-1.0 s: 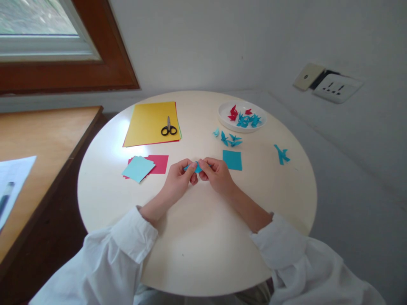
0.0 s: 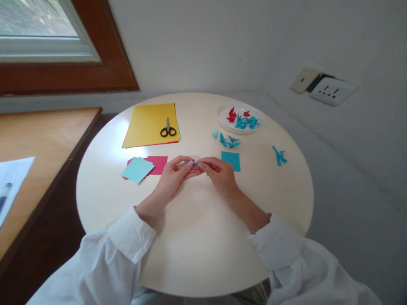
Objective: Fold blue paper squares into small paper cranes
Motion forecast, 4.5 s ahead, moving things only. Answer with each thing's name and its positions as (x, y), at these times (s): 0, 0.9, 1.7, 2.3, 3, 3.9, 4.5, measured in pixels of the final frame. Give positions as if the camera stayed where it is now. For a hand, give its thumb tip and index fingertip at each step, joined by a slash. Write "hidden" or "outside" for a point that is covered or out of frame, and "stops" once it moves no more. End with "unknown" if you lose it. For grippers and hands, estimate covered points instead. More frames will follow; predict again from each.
left hand: (195, 163)/(193, 161) (196, 165)/(194, 163) (195, 165)/(194, 166) (195, 164)/(191, 167) (195, 166)/(191, 169) (196, 164)/(182, 161) (196, 162)/(196, 166)
right hand: (200, 165)/(197, 165) (199, 163)/(199, 165) (197, 162)/(199, 165) (196, 165)/(200, 167) (195, 165)/(199, 167) (197, 164)/(204, 159) (195, 162)/(204, 159)

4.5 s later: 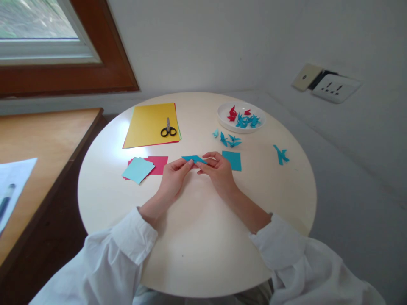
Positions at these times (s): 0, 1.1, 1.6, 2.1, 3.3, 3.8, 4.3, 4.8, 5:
right hand: (196, 162)/(204, 158) (193, 163)/(198, 166) stops

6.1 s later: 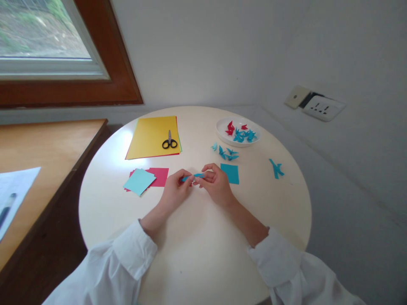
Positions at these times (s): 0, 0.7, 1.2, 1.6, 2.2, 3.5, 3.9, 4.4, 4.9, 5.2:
partly folded blue paper crane: (195, 176) (200, 160) (197, 165) (199, 167) (195, 162) stops
left hand: (194, 177)/(193, 182) (198, 159)/(197, 165) (198, 164)/(196, 171) (200, 167)/(197, 174) (194, 161)/(196, 165) (195, 167)/(198, 163) (195, 165)/(198, 163) (195, 168)/(200, 165) (194, 167)/(198, 162) (196, 167)/(195, 165)
right hand: (194, 178)/(203, 172) (197, 160)/(198, 166) (200, 159)/(198, 167) (201, 159)/(202, 172) (193, 167)/(196, 168) (198, 165)/(199, 167) stops

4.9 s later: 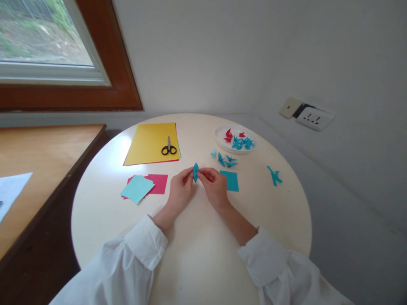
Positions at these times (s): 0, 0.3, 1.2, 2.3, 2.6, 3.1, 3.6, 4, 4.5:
left hand: (194, 173)/(198, 169) (196, 174)/(196, 172) (195, 173)/(196, 172) (196, 171)/(195, 175) stops

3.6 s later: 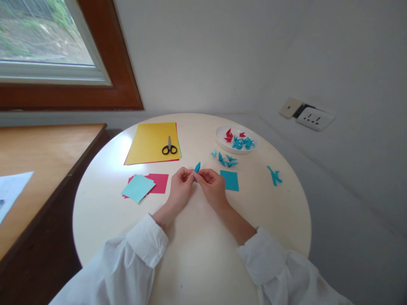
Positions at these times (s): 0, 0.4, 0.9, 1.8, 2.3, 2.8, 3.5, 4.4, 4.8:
left hand: (198, 172)/(194, 176) (200, 173)/(196, 176) (199, 173)/(196, 175) (198, 172)/(189, 171) (199, 174)/(198, 173) (197, 174)/(196, 173) (197, 175)/(195, 167) (198, 175)/(196, 172) (199, 177)/(197, 173)

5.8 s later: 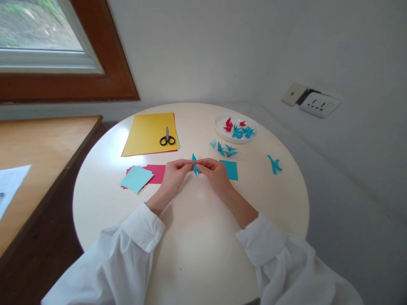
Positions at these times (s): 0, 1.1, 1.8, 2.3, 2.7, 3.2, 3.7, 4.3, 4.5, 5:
left hand: (194, 165)/(196, 164) (196, 165)/(187, 166) (195, 162)/(192, 165) (192, 160)/(188, 164) (192, 161)/(190, 164) (193, 161)/(191, 166) (194, 160)/(191, 168) (194, 161)/(193, 160) (195, 161)/(193, 161) (197, 165)/(197, 164)
right hand: (196, 166)/(196, 163) (193, 166)/(196, 161) (193, 168)/(198, 164) (192, 169)/(195, 170) (193, 168)/(193, 170) (191, 166)/(193, 169) (190, 167)/(193, 172) (195, 162)/(196, 165) (195, 163)/(195, 162) (198, 162)/(198, 164)

